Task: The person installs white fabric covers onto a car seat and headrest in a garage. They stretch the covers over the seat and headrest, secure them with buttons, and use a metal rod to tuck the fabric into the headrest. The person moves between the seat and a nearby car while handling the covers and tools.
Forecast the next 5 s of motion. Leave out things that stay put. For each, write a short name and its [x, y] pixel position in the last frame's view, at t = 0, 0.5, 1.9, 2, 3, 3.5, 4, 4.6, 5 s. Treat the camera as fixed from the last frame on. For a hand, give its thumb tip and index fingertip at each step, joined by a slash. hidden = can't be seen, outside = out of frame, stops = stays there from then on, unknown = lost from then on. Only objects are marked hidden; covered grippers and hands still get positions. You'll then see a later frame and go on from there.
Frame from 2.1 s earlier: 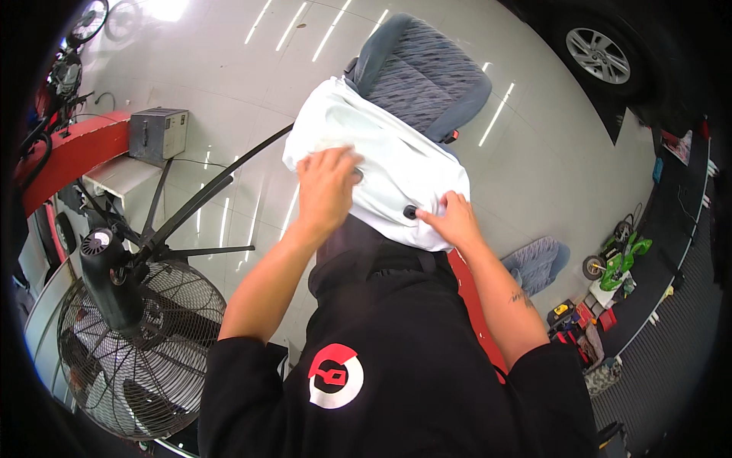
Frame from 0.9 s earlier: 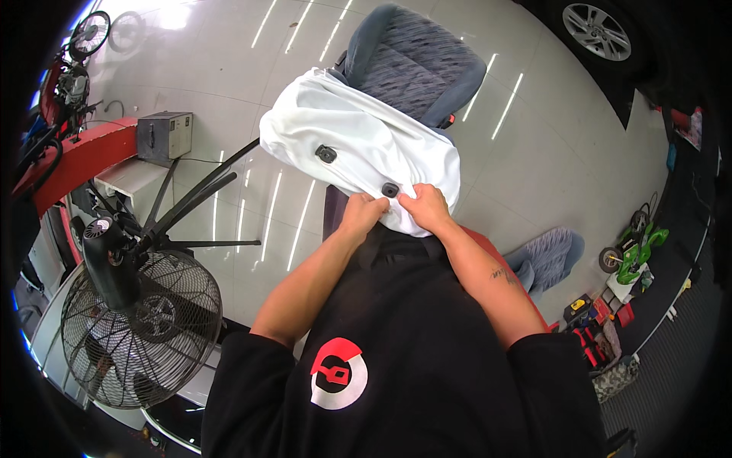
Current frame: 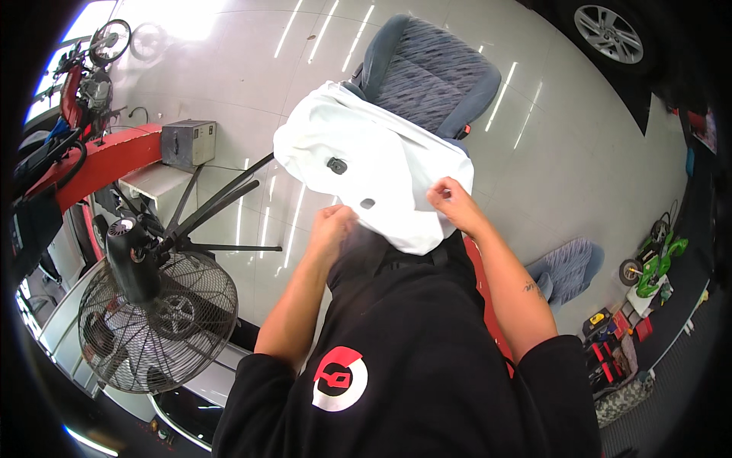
white fabric seat cover: [373, 164] [367, 162] [352, 152] [352, 151] [341, 154] [350, 157] [292, 233] [306, 371] [383, 354]
left hand: [350, 214]/[353, 220] [386, 214]/[380, 218] [331, 174]/[325, 164] [335, 175]/[330, 162] [325, 187]/[326, 177] [278, 189]/[274, 183] [126, 253]/[110, 260] [182, 455]/[157, 445] [360, 385]/[370, 363]
right hand: [422, 199]/[428, 187] [370, 167]/[376, 160] [338, 156]/[352, 156] [351, 158]/[367, 159] [338, 172]/[341, 161] [441, 222]/[441, 203] [422, 322]/[413, 308] outside/[348, 457] [360, 448]/[340, 437]

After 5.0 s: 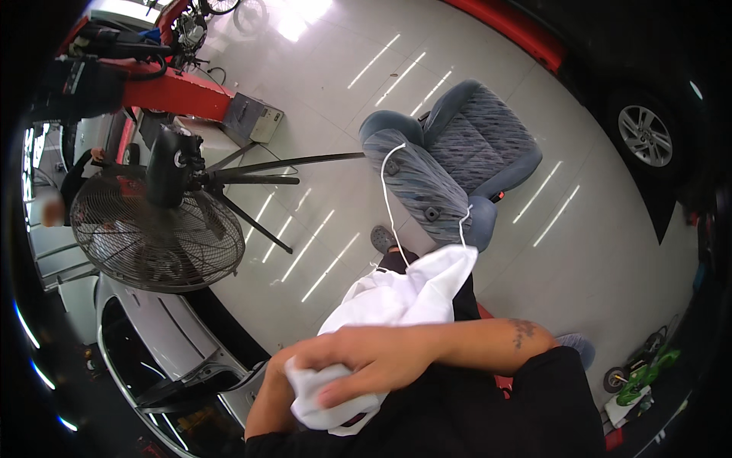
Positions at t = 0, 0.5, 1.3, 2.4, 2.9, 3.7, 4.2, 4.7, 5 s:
white fabric seat cover: [383, 321] [313, 336] [324, 335] [304, 299] [255, 352] [217, 348] [213, 332] [195, 318] [173, 304]
left hand: [339, 363]/[355, 347] [310, 363]/[311, 356] [324, 364]/[319, 355] [291, 335]/[292, 318] [261, 381]/[266, 373] [220, 356]/[218, 355] [203, 342]/[208, 330] [196, 327]/[192, 317] [176, 313]/[170, 311]
right hand: [328, 400]/[308, 383] [398, 179]/[394, 157] [403, 177]/[395, 159] [343, 293]/[316, 281] [230, 324]/[236, 337] [206, 331]/[224, 340] [210, 318]/[219, 325] [189, 309]/[198, 310] [170, 297]/[182, 305]

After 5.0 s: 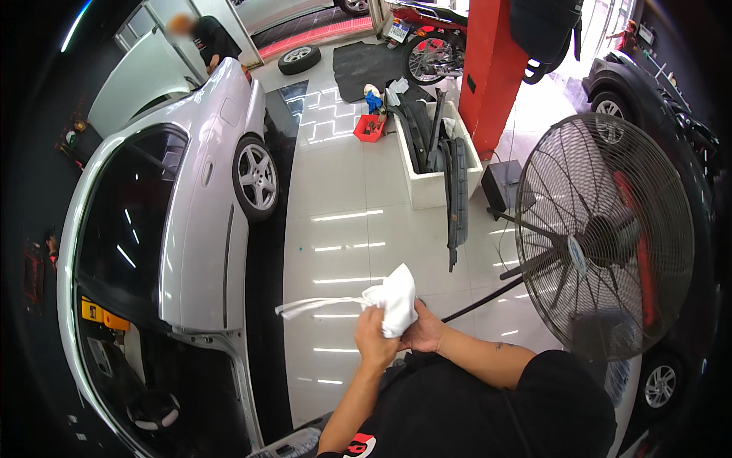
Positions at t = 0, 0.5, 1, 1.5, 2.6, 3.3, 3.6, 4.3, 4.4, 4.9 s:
white fabric seat cover: [392, 301] [400, 248] [422, 183] [412, 141] [492, 153] [482, 161] [491, 160] [493, 154] [493, 155] [450, 152]
long black plastic trim panels: [456, 200] [456, 200] [456, 200] [456, 200] [456, 200] [456, 200] [459, 182] [457, 166] [455, 163] [453, 153]
left hand: [395, 321]/[385, 310] [407, 273]/[387, 237] [399, 202]/[396, 151] [401, 149]/[399, 139] [349, 267]/[338, 270] [420, 210]/[412, 211] [460, 202]/[455, 210] [447, 179]/[455, 187] [445, 175]/[453, 184] [443, 160]/[451, 175]
right hand: [412, 295]/[382, 307] [403, 247]/[402, 236] [433, 178]/[422, 183] [421, 122]/[410, 130] [491, 154]/[505, 148] [483, 156]/[496, 163] [493, 157]/[500, 161] [494, 153]/[507, 156] [490, 158]/[503, 157] [454, 169]/[453, 166]

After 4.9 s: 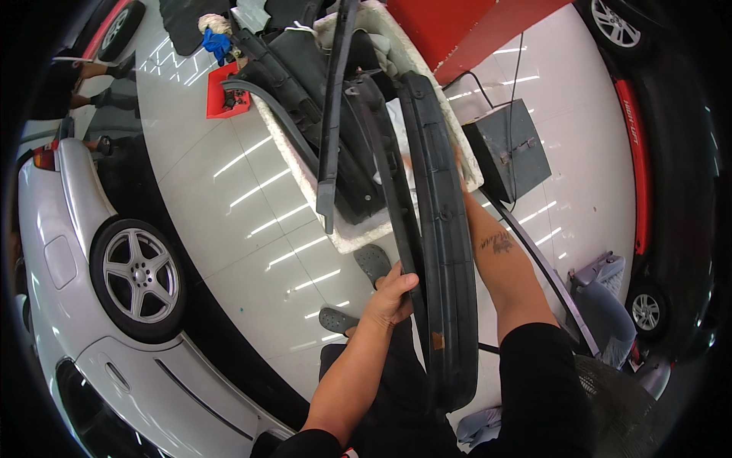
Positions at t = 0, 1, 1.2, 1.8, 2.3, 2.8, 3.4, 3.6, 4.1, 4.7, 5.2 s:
long black plastic trim panels: [435, 235] [441, 214] [434, 217] hidden hidden hidden hidden hidden hidden hidden hidden
left hand: [414, 277]/[427, 254] [328, 357]/[327, 338] [299, 390]/[297, 377] [370, 424]/[369, 417] [392, 434]/[393, 429] [436, 440]/[438, 434] [456, 426]/[457, 419] [474, 422]/[476, 416] [495, 422]/[494, 418] [477, 449]/[478, 445] outside
right hand: [417, 174]/[413, 160] [440, 223]/[460, 197] [394, 271]/[399, 248] [283, 433]/[277, 428] unknown

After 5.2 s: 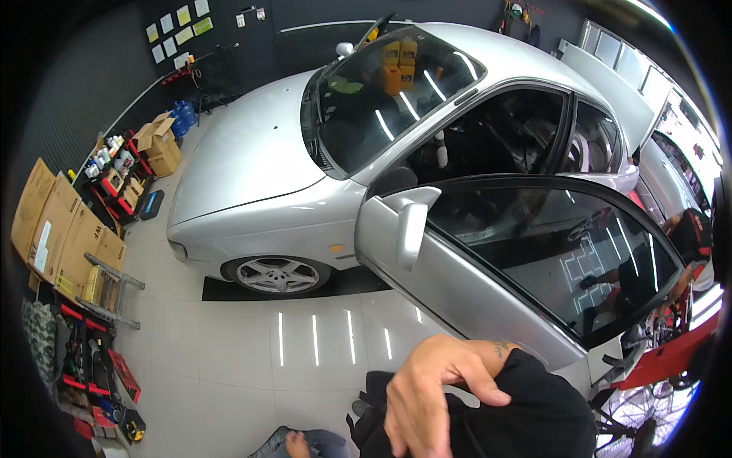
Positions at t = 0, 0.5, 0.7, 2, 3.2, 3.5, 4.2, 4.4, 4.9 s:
left hand: [303, 433]/[298, 431] [259, 401]/[255, 400] [262, 419]/[261, 420] [143, 349]/[144, 353] [128, 232]/[130, 234] [144, 174]/[145, 174] [161, 158]/[163, 161] [171, 141]/[173, 143] [196, 101]/[199, 104]
right hand: [513, 391]/[437, 454] [203, 278]/[158, 302] [132, 230]/[122, 261] [145, 218]/[149, 226] [153, 176]/[159, 178] [164, 174]/[170, 177] [175, 146]/[179, 147] [183, 136]/[189, 136] [203, 111]/[208, 111]

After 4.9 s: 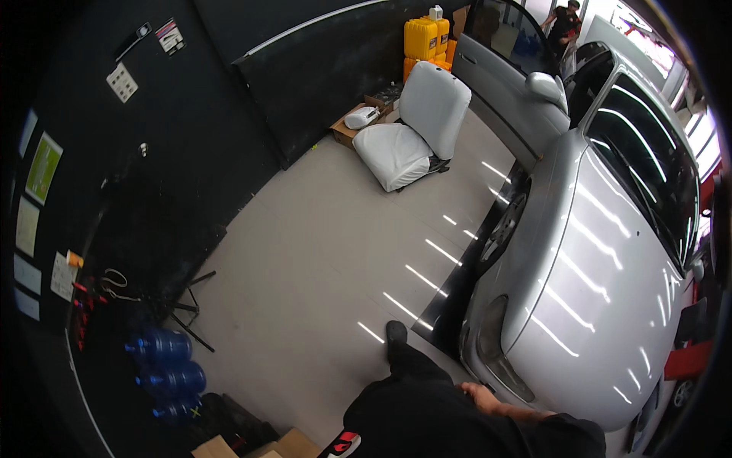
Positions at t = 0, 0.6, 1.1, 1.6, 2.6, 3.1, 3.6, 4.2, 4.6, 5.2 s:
white-covered headrest with metal rods: [361, 118] [361, 118] [361, 118] [361, 118] [361, 118] [362, 115] [362, 103] [364, 147] [367, 213] [434, 341]
left hand: [341, 411]/[340, 400] [310, 308]/[315, 312] [289, 221]/[294, 236] [302, 168]/[308, 171] [363, 127]/[363, 124] [364, 115]/[362, 118] [361, 93]/[356, 101] [341, 140]/[343, 141] [371, 193]/[366, 195] [448, 325]/[439, 315]
right hand: [461, 403]/[456, 388] [426, 327]/[426, 322] [409, 239]/[409, 236] [429, 163]/[432, 163] [315, 182]/[314, 186] [312, 180]/[312, 182] [351, 144]/[357, 150] [356, 177]/[360, 186] [359, 262]/[360, 267] [371, 388]/[372, 387]

